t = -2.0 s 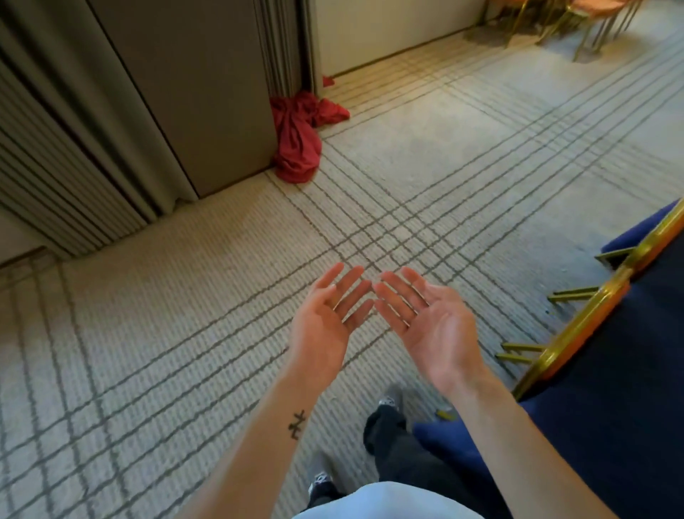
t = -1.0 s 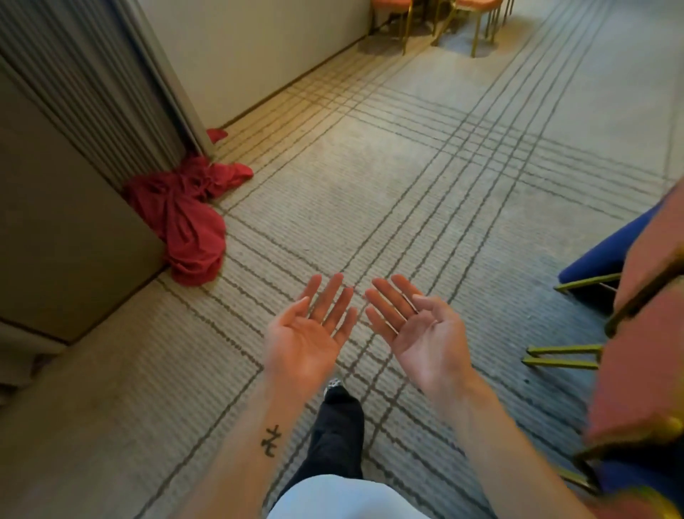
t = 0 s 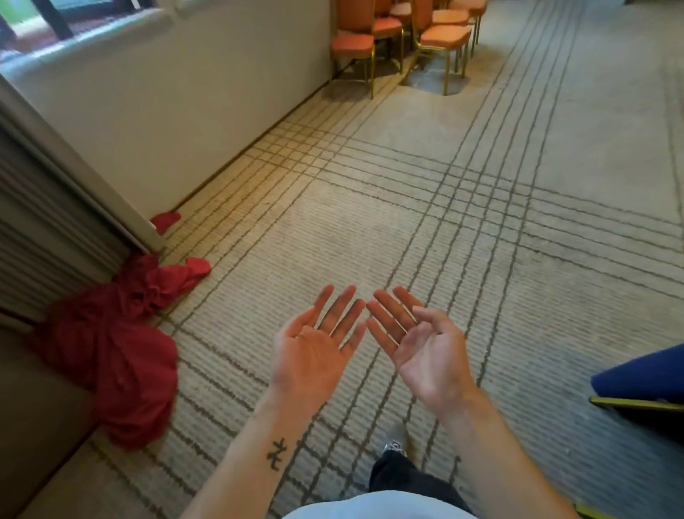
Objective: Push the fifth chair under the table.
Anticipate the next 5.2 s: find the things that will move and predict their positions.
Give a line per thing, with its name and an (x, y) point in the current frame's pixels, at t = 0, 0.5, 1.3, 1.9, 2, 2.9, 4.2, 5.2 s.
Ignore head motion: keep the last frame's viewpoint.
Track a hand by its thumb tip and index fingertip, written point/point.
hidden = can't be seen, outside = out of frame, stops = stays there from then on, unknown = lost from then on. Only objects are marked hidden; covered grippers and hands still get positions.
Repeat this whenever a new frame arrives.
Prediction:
left hand: (319, 310)/(340, 290) (347, 179)/(358, 174) (347, 67)/(357, 69) (356, 25)/(363, 29) (355, 21)/(362, 26) outside outside outside
right hand: (408, 310)/(389, 293) (406, 179)/(393, 176) (386, 66)/(379, 67) (390, 21)/(383, 22) (387, 18)/(382, 20) outside outside outside

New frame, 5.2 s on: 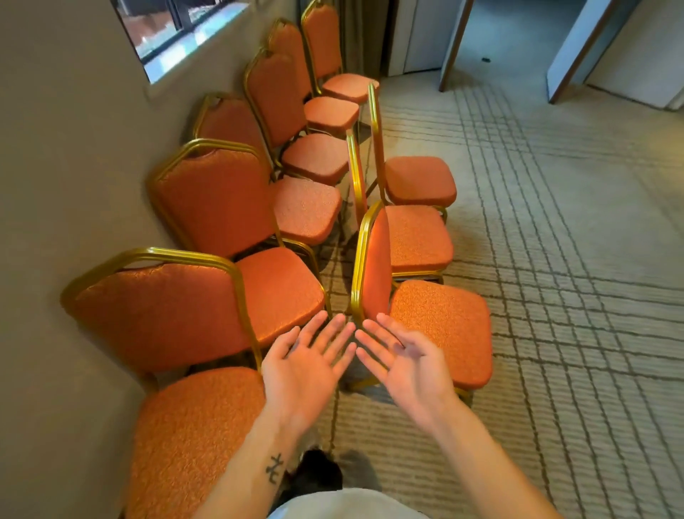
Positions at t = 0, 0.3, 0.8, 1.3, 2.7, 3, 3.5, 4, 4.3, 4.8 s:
orange banquet chair with gold frame: (411, 305) (411, 305) (411, 305) (411, 305) (445, 326) (458, 327) (477, 339) (492, 348) (494, 352) (497, 352)
left hand: (307, 328)/(331, 317) (310, 250)/(332, 247) (340, 204)/(354, 207) (350, 200)/(363, 205) (452, 206)/(472, 205) (498, 211)/(529, 214) (569, 229)/(587, 232) (611, 239)/(606, 231) (612, 240)/(609, 227) (618, 248)/(625, 231)
right hand: (393, 329)/(375, 321) (387, 258)/(372, 256) (396, 218)/(384, 217) (380, 218)/(374, 217) (446, 213)/(455, 217) (508, 208)/(515, 219) (582, 215)/(592, 226) (611, 240)/(621, 254) (625, 253)/(622, 264) (641, 269)/(650, 275)

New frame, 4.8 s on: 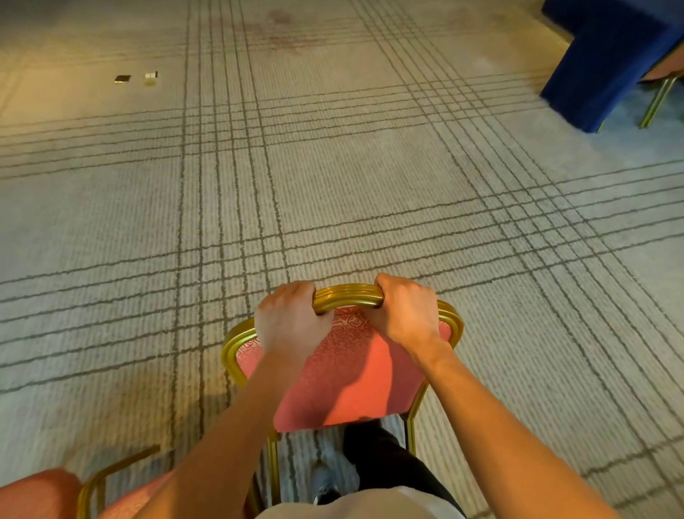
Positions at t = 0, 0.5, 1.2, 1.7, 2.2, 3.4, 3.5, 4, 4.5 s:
orange banquet chair with gold frame: (344, 369) (337, 332) (383, 317) (452, 289) (508, 247) (609, 165) (618, 159) (667, 128) outside
left hand: (323, 315)/(310, 313) (330, 246)/(311, 249) (398, 228)/(379, 221) (515, 185)/(493, 178) (583, 138)/(564, 133) outside outside outside outside
right hand: (364, 301)/(383, 299) (355, 242)/(374, 244) (439, 229)/(457, 247) (546, 194)/(568, 213) (616, 143)/(631, 162) outside outside outside outside

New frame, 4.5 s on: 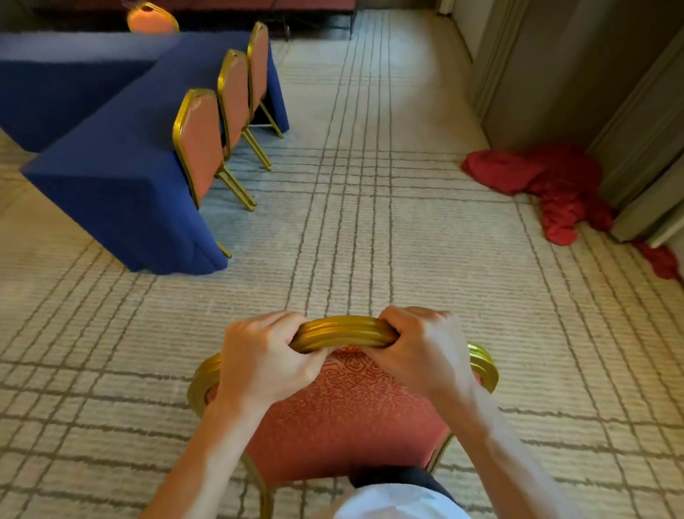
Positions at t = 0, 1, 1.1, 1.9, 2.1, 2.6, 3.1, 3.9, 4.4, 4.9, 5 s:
orange banquet chair with gold frame: (347, 407) (333, 138) (335, 123) (357, 51) (351, 47) (338, 16) (347, 6) outside outside outside outside
left hand: (333, 332)/(302, 341) (332, 114)/(313, 115) (334, 101)/(315, 101) (350, 39)/(339, 39) (343, 37)/(333, 37) (335, 7)/(326, 4) outside outside outside outside outside
right hand: (357, 330)/(391, 334) (347, 108)/(361, 114) (347, 96)/(362, 100) (363, 31)/(375, 38) (356, 29)/(366, 36) (346, 2)/(353, 7) outside outside outside outside outside

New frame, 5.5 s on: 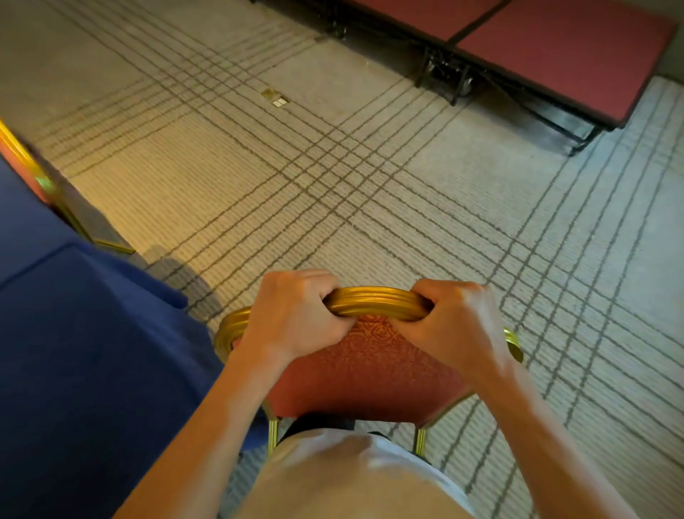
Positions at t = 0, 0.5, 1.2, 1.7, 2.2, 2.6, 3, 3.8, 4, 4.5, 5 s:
orange banquet chair with gold frame: (363, 364) (312, 171) (274, 51) (187, 11) outside outside outside outside outside outside outside
left hand: (349, 305)/(335, 311) (301, 155)/(283, 161) (257, 59)/(239, 63) (174, 21)/(160, 28) outside outside outside outside outside outside outside
right hand: (391, 306)/(421, 314) (334, 155)/(354, 155) (278, 56)/(295, 54) (194, 17)/(210, 15) outside outside outside outside outside outside outside

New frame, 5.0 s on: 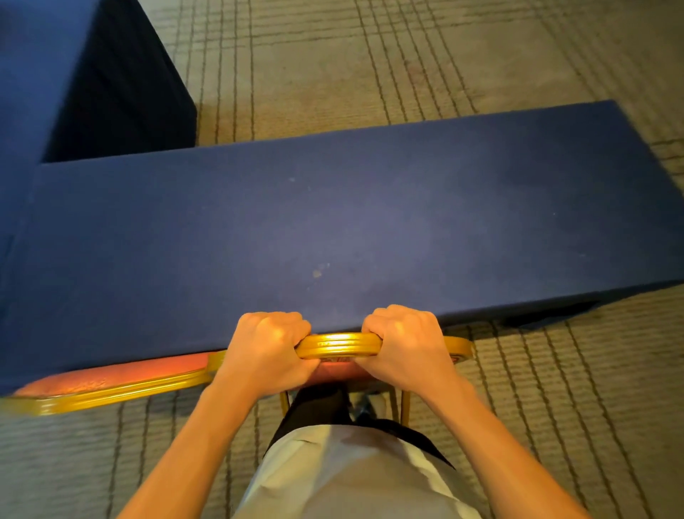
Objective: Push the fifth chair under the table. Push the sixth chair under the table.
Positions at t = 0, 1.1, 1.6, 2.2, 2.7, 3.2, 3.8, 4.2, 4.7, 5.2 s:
orange banquet chair with gold frame: (340, 362) (338, 344) (338, 354) (345, 351) (342, 354) (343, 354) (350, 352) (350, 352) hidden hidden
left hand: (307, 346)/(288, 353) (316, 340)/(300, 350) (323, 364)/(303, 368) (339, 360)/(316, 360) (332, 361)/(314, 362) (327, 377)/(318, 359) (144, 491)/(136, 456) outside outside outside
right hand: (356, 341)/(373, 345) (345, 343)/(350, 337) (350, 367)/(350, 362) (363, 364)/(359, 358) (359, 366)/(353, 360) (339, 378)/(340, 363) (160, 485)/(150, 457) outside outside outside

